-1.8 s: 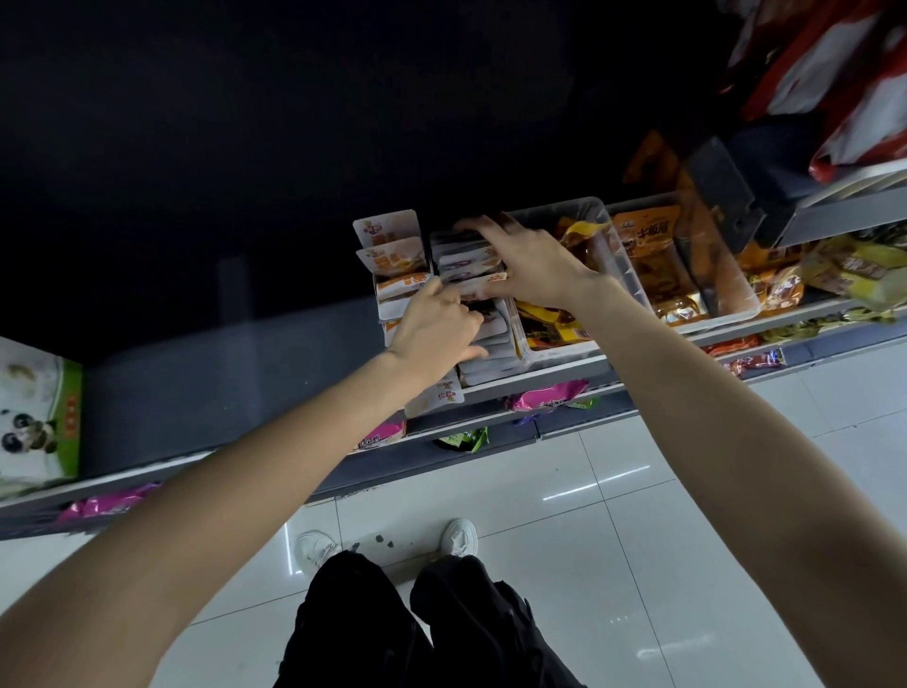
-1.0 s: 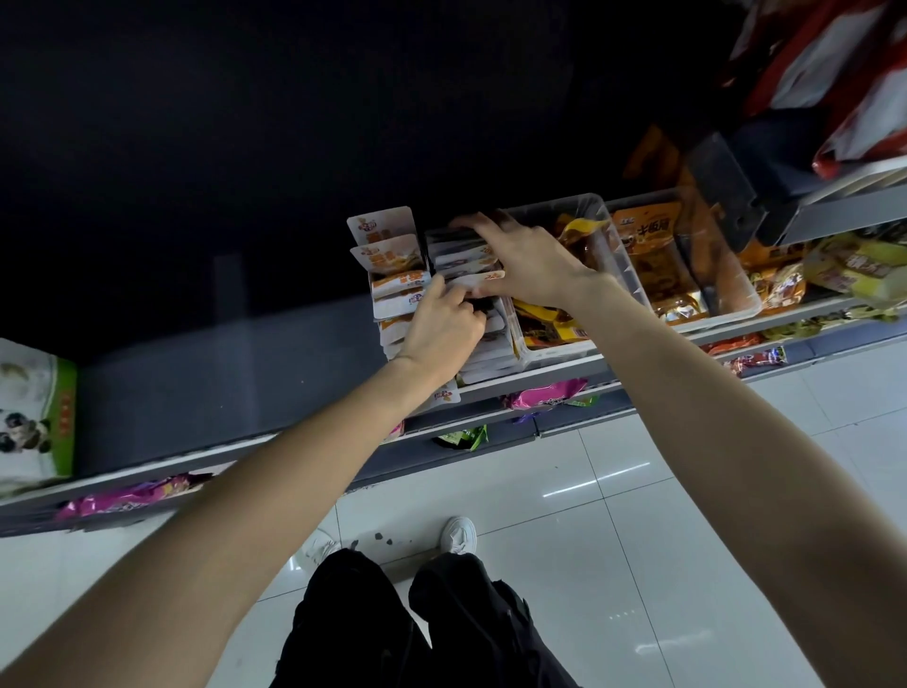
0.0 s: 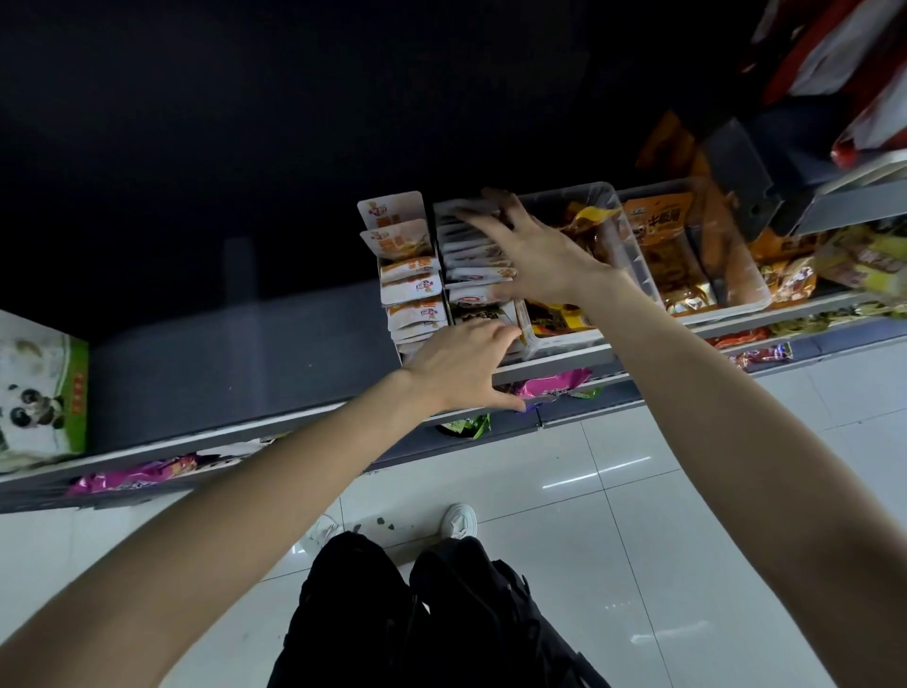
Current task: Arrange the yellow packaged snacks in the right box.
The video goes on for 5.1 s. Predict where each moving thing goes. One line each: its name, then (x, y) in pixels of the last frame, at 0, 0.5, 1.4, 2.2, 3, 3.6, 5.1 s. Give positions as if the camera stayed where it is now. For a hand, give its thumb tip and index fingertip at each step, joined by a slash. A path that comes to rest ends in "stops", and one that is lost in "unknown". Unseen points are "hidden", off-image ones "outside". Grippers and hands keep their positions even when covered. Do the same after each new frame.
left hand: (519, 394)/(507, 333) (466, 300)/(488, 294) (467, 338)/(468, 335) (457, 339)/(453, 311) (463, 299)/(463, 265) (479, 312)/(476, 252) (452, 236)/(448, 212)
right hand: (489, 290)/(461, 204) (491, 292)/(465, 210) (509, 315)/(498, 281) (504, 326)/(497, 281) (507, 300)/(505, 259) (502, 321)/(526, 259) (481, 241)/(478, 190)

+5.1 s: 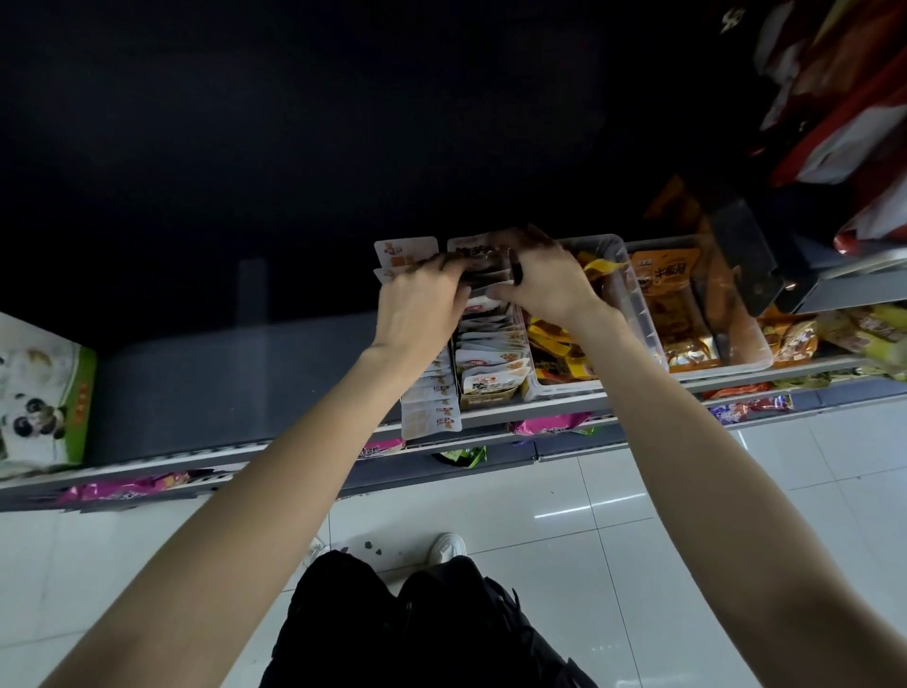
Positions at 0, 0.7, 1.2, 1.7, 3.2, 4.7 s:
left hand: (464, 281)/(462, 257) (468, 278)/(469, 271) (457, 259)/(464, 249) (486, 246)/(493, 231) (461, 305)/(462, 285) (501, 323)/(468, 293)
right hand: (491, 285)/(492, 236) (495, 240)/(483, 230) (496, 256)/(480, 235) (509, 240)/(502, 227) (510, 339)/(503, 296) (484, 341)/(506, 279)

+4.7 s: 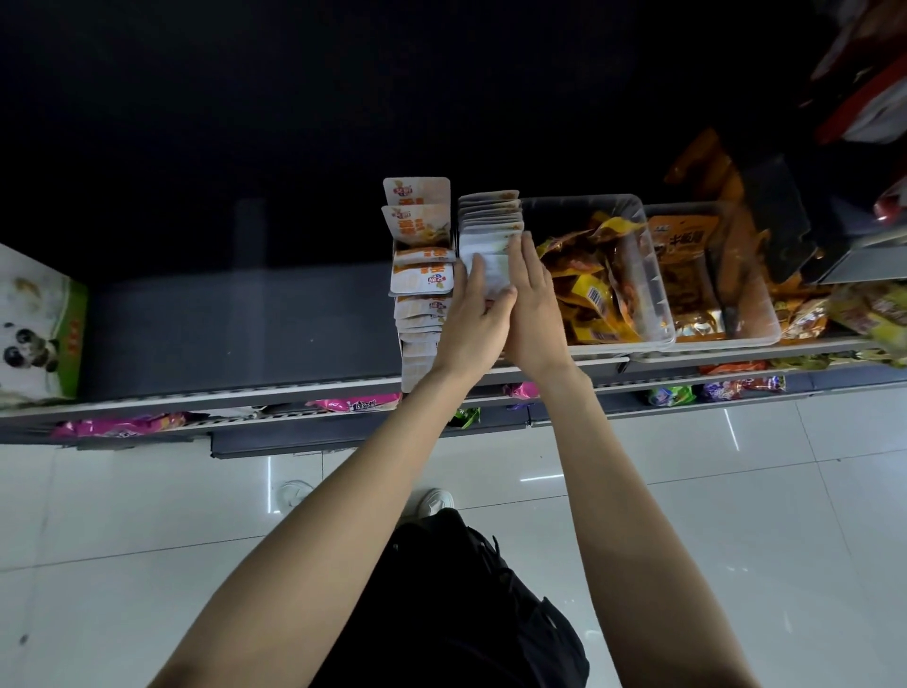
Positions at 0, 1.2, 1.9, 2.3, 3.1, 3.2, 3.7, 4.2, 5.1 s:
white and yellow konjac snack packets: (492, 270) (496, 273) (497, 282) (474, 306) stops
white and orange snack packets: (422, 281) (422, 281) (422, 281) (422, 281) (421, 295) (422, 298) (417, 307) (422, 304) (420, 300)
left hand: (510, 279)/(478, 246) (520, 282)/(477, 227) (489, 280)/(490, 228) (360, 337)/(360, 327) (417, 316)/(414, 279) (414, 308)/(416, 286) (404, 269)/(404, 260) (426, 355)/(427, 307) (408, 322)/(423, 296)
right hand: (490, 299)/(518, 234) (525, 283)/(557, 224) (547, 252)/(551, 202) (442, 383)/(450, 360) (435, 234)/(422, 216) (434, 227)/(417, 212) (408, 250)/(406, 229) (432, 258)/(416, 221) (431, 259)/(418, 230)

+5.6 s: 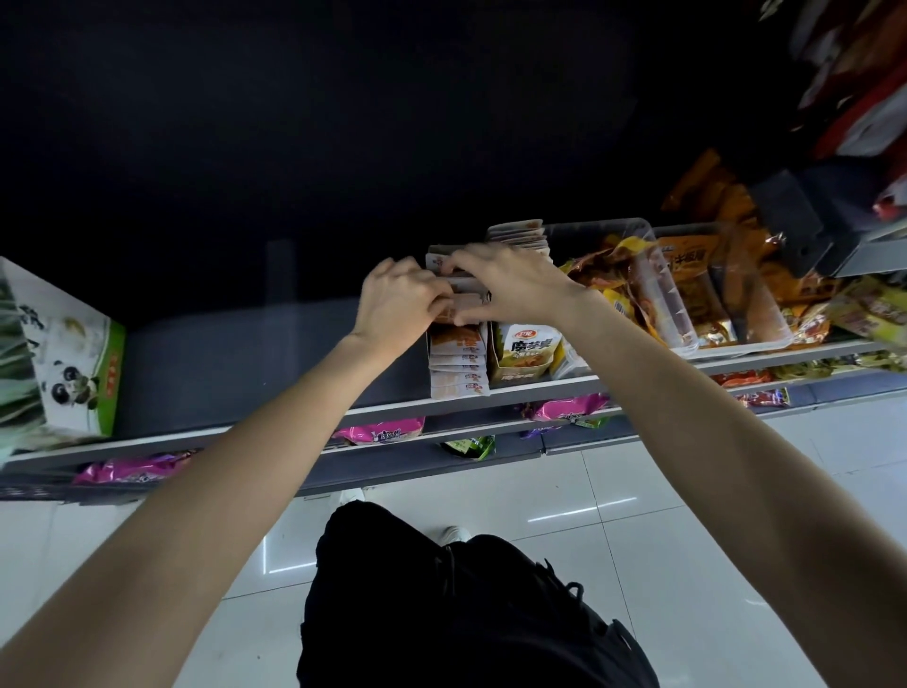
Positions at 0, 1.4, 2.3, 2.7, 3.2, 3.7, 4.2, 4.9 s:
white and orange snack packets: (458, 323) (454, 325) (456, 320) (460, 321) (459, 322) (459, 310) stops
left hand: (443, 307)/(439, 299) (438, 306)/(439, 299) (444, 332)/(438, 295) (426, 326)/(439, 300) (438, 275)/(437, 269) (447, 312)/(451, 300) (438, 260)/(429, 236) (436, 307)/(434, 299)
right hand: (456, 307)/(449, 266) (452, 299)/(449, 276) (477, 260)/(441, 249) (462, 270)/(446, 249) (464, 280)/(455, 251) (471, 241)/(457, 225) (470, 270)/(470, 245) (465, 285)/(468, 259)

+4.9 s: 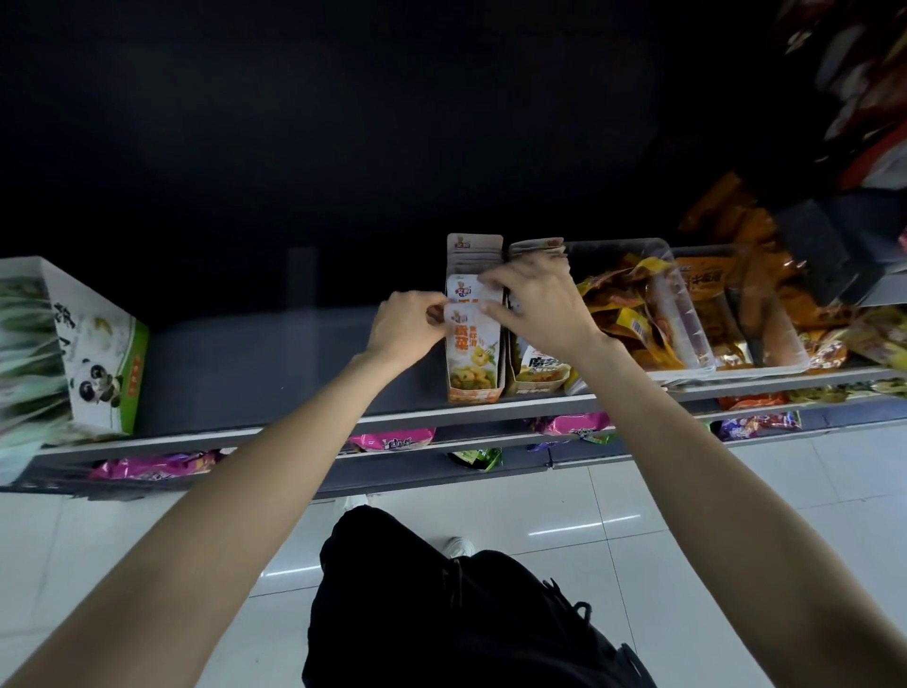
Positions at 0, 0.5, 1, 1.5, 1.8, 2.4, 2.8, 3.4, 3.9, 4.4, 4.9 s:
left hand: (456, 319)/(454, 311) (458, 303)/(440, 269) (492, 300)/(459, 260) (495, 311)/(455, 256) (486, 328)/(456, 255) (457, 268)/(463, 261) (456, 275)/(461, 268) (446, 280)/(440, 245) (468, 367)/(456, 286) (480, 346)/(441, 269) (503, 327)/(490, 251)
right hand: (486, 299)/(489, 274) (486, 299)/(479, 259) (501, 267)/(485, 229) (510, 235)/(487, 214) (515, 253)/(495, 243) (510, 269)/(495, 257) (504, 257)/(486, 248) (461, 321)/(482, 268) (468, 313)/(472, 242) (510, 367)/(505, 336) (520, 366)/(528, 307)

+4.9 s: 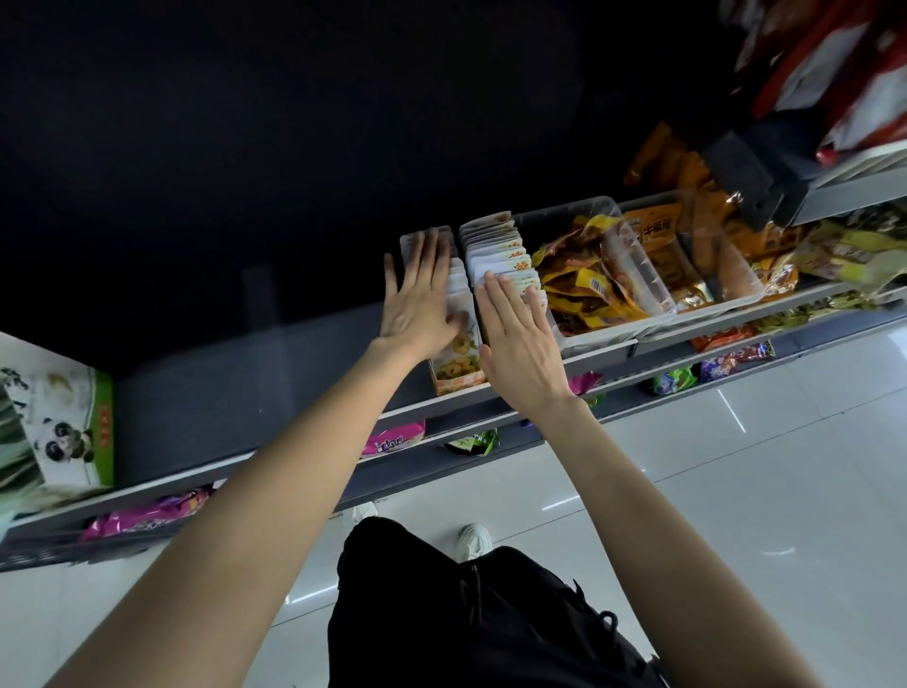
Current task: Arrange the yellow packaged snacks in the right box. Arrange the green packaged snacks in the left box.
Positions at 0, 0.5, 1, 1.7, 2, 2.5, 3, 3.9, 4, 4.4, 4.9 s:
green and white panda box of snack packets: (45, 423) (45, 423) (45, 423) (45, 423) (32, 407) (91, 373) (302, 327) (366, 325) stops
left hand: (468, 309)/(441, 236) (424, 334)/(404, 296) (417, 349)/(402, 305) outside outside (33, 462)/(20, 406) (272, 392)/(245, 336) (313, 360)/(295, 315) (345, 371)/(329, 315) (317, 293)/(314, 285) (373, 385)/(364, 333)
right hand: (490, 344)/(487, 285) (473, 370)/(454, 326) (450, 374)/(438, 325) (43, 471)/(51, 467) (14, 433)/(48, 433) (105, 383)/(103, 392) (325, 339)/(325, 345) (367, 306)/(348, 222) (372, 284)/(350, 247) (370, 308)/(360, 253) (361, 253)/(358, 231)

